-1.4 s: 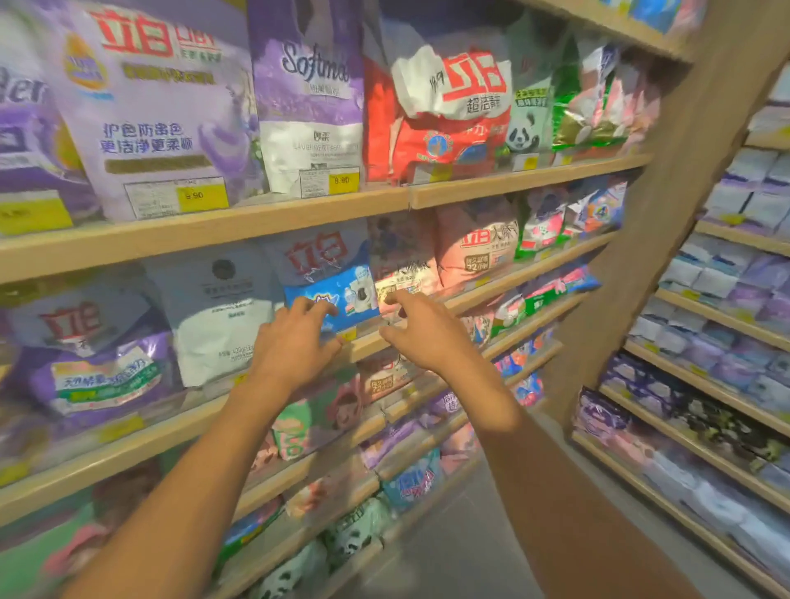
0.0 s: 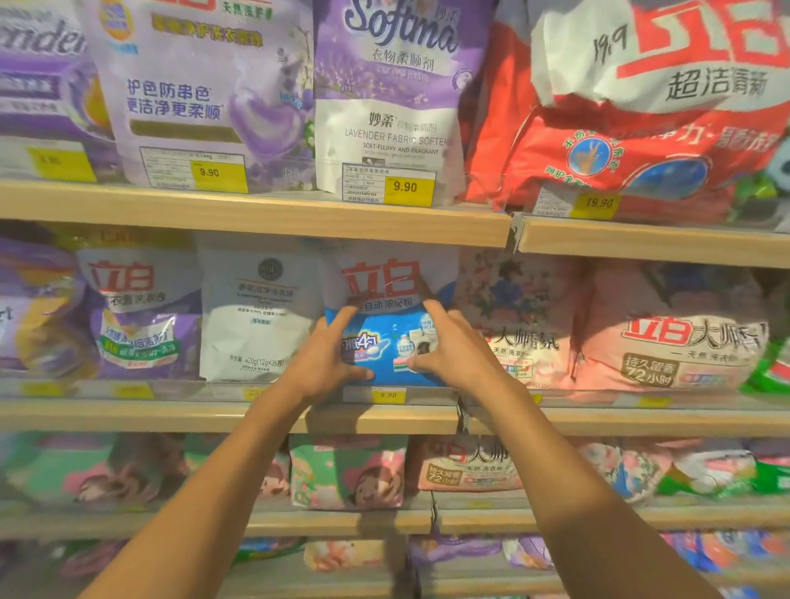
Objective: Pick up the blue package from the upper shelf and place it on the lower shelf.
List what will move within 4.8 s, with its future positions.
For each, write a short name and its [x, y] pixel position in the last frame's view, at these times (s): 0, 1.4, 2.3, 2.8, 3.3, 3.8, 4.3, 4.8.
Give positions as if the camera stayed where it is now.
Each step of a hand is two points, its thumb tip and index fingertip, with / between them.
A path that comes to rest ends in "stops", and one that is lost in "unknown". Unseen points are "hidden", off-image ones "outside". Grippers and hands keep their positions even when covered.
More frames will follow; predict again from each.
blue and white Liby detergent powder bag: [388, 315] [382, 378] [74, 499] hidden hidden hidden outside outside
left hand: [373, 376]/[359, 311] [351, 482]/[353, 343] outside unknown
right hand: [403, 362]/[418, 306] [394, 462]/[425, 336] outside/[118, 455] unknown

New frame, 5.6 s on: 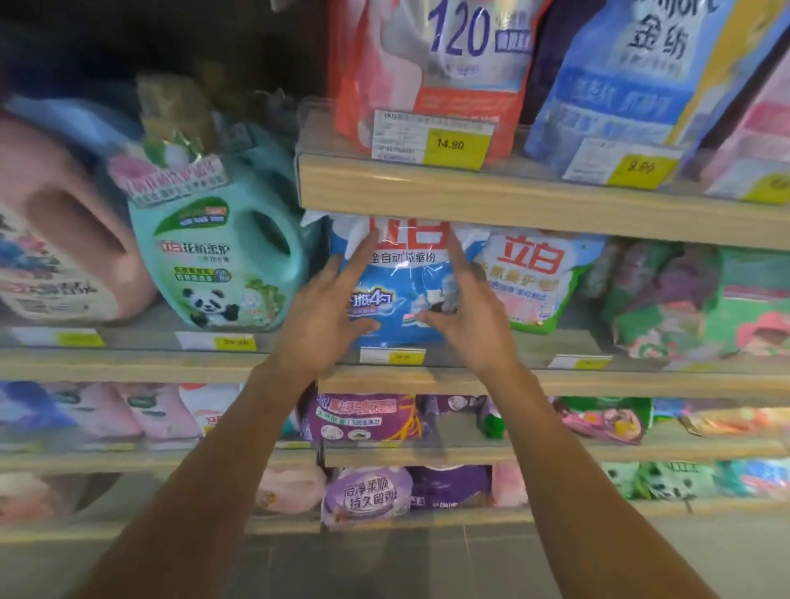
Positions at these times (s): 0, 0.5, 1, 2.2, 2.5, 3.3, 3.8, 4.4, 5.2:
blue and white Liby detergent powder bag: [402, 274] [397, 281] [399, 297] stops
left hand: [380, 323]/[372, 231] [369, 330]/[366, 237] [360, 365]/[375, 276] unknown
right hand: [415, 311]/[453, 227] [416, 326]/[435, 243] [452, 338]/[457, 274] unknown

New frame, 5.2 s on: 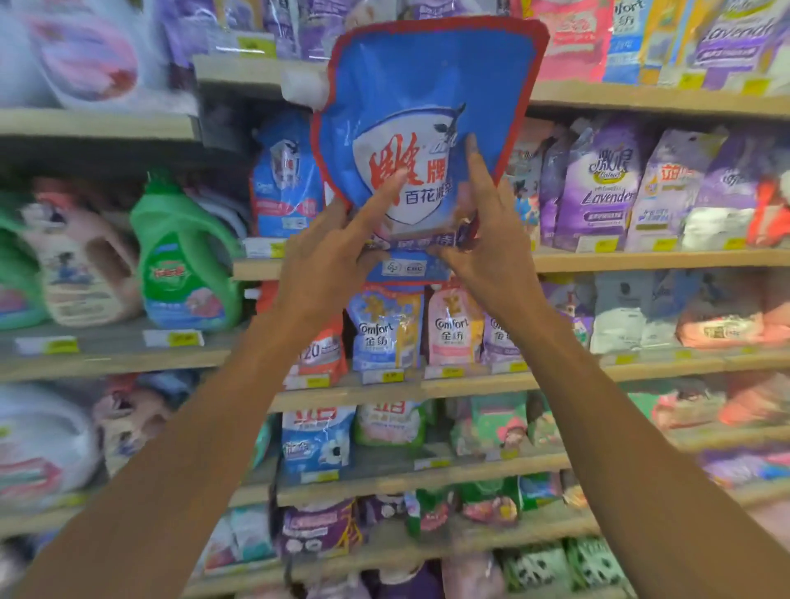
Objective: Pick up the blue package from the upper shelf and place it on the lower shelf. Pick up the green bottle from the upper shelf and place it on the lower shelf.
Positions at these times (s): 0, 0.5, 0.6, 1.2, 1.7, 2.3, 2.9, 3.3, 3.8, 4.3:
blue spouted detergent pouch with red trim: [420, 154] [276, 125] [273, 128] [285, 139] [279, 136] [289, 176] stops
left hand: [381, 256]/[386, 167] [258, 262]/[227, 135] [256, 260]/[228, 135] [269, 226]/[255, 140] [267, 201]/[253, 132] [275, 222]/[267, 155] [269, 222]/[255, 159] [248, 242]/[243, 206] [100, 328]/[94, 266] [18, 362]/[11, 284]
right hand: [429, 240]/[480, 135] [312, 238]/[341, 91] [307, 236]/[336, 94] [307, 211]/[321, 112] [297, 191]/[300, 113] [299, 218]/[308, 155] [308, 215]/[312, 179] [293, 242]/[294, 218] [185, 334]/[192, 310] [125, 353]/[140, 319]

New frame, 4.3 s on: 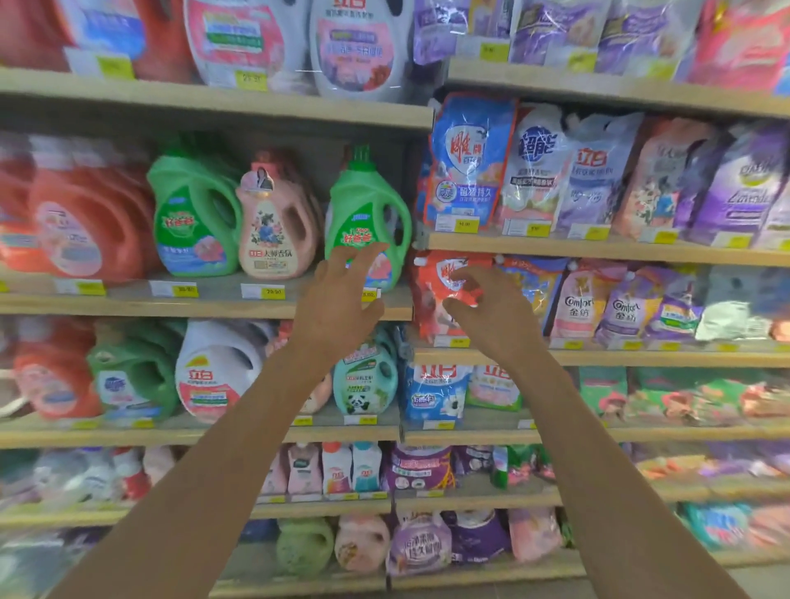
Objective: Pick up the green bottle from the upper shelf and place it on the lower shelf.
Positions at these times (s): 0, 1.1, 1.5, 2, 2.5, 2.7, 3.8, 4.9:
green laundry detergent bottle: [365, 220] [362, 221] [367, 223] [366, 223] [319, 200] [279, 199] [191, 218] [189, 213]
left hand: [377, 299]/[379, 242] [346, 232]/[325, 173] [355, 236]/[334, 174] [358, 238]/[335, 177] [314, 221]/[280, 157] [274, 222]/[233, 156] [162, 231]/[138, 164] [148, 224]/[121, 169]
right hand: [448, 298]/[449, 275] [367, 233]/[394, 196] [363, 233]/[396, 181] [362, 234]/[384, 176] [317, 219]/[334, 160] [275, 213]/[289, 153] [166, 221]/[190, 162] [179, 225]/[195, 175]

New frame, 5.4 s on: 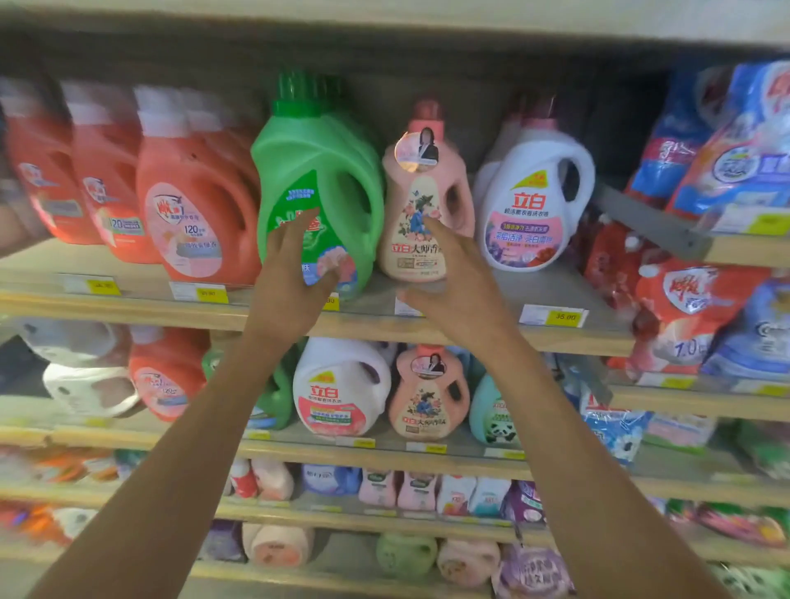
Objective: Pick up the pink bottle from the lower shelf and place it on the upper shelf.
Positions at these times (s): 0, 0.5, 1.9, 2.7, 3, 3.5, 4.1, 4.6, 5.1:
pink laundry detergent bottle: [427, 393] [427, 393] [434, 401] [471, 359] [474, 305] [483, 203] [447, 199] [433, 207] [430, 206]
left hand: [337, 272]/[314, 216] [405, 389]/[396, 390] [432, 416]/[420, 373] [478, 396]/[454, 300] [479, 355]/[455, 241] [483, 244]/[466, 141] [450, 224]/[429, 143] [434, 217]/[422, 147] [426, 210]/[428, 147]
right hand: [401, 294]/[426, 218] [438, 360]/[442, 344] [437, 425]/[449, 378] [488, 398]/[507, 312] [488, 353]/[520, 253] [492, 247]/[538, 159] [462, 222]/[484, 157] [448, 219]/[464, 169] [441, 209]/[459, 166]

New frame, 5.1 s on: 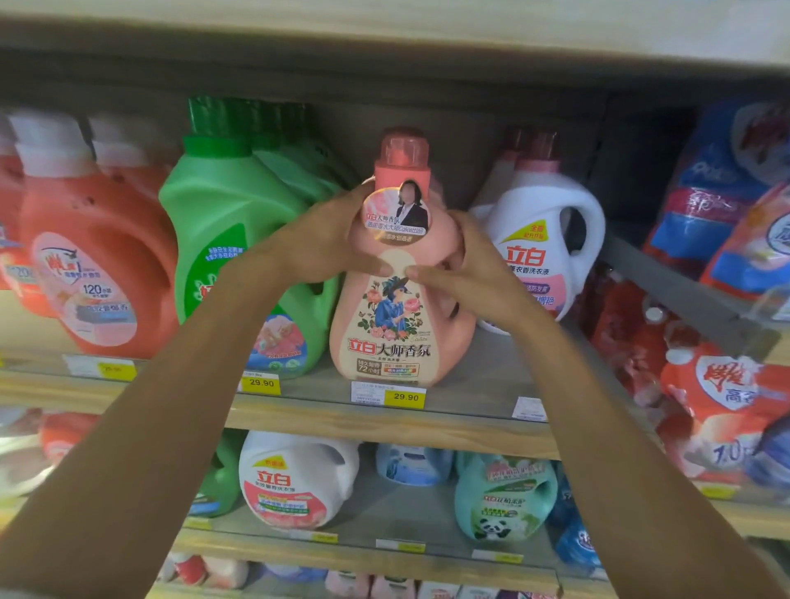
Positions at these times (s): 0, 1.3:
pink laundry detergent bottle: [401, 266] [381, 286]
left hand: [390, 276]/[396, 195] [361, 329]/[384, 284]
right hand: [411, 274]/[436, 218] [401, 369]/[429, 276]

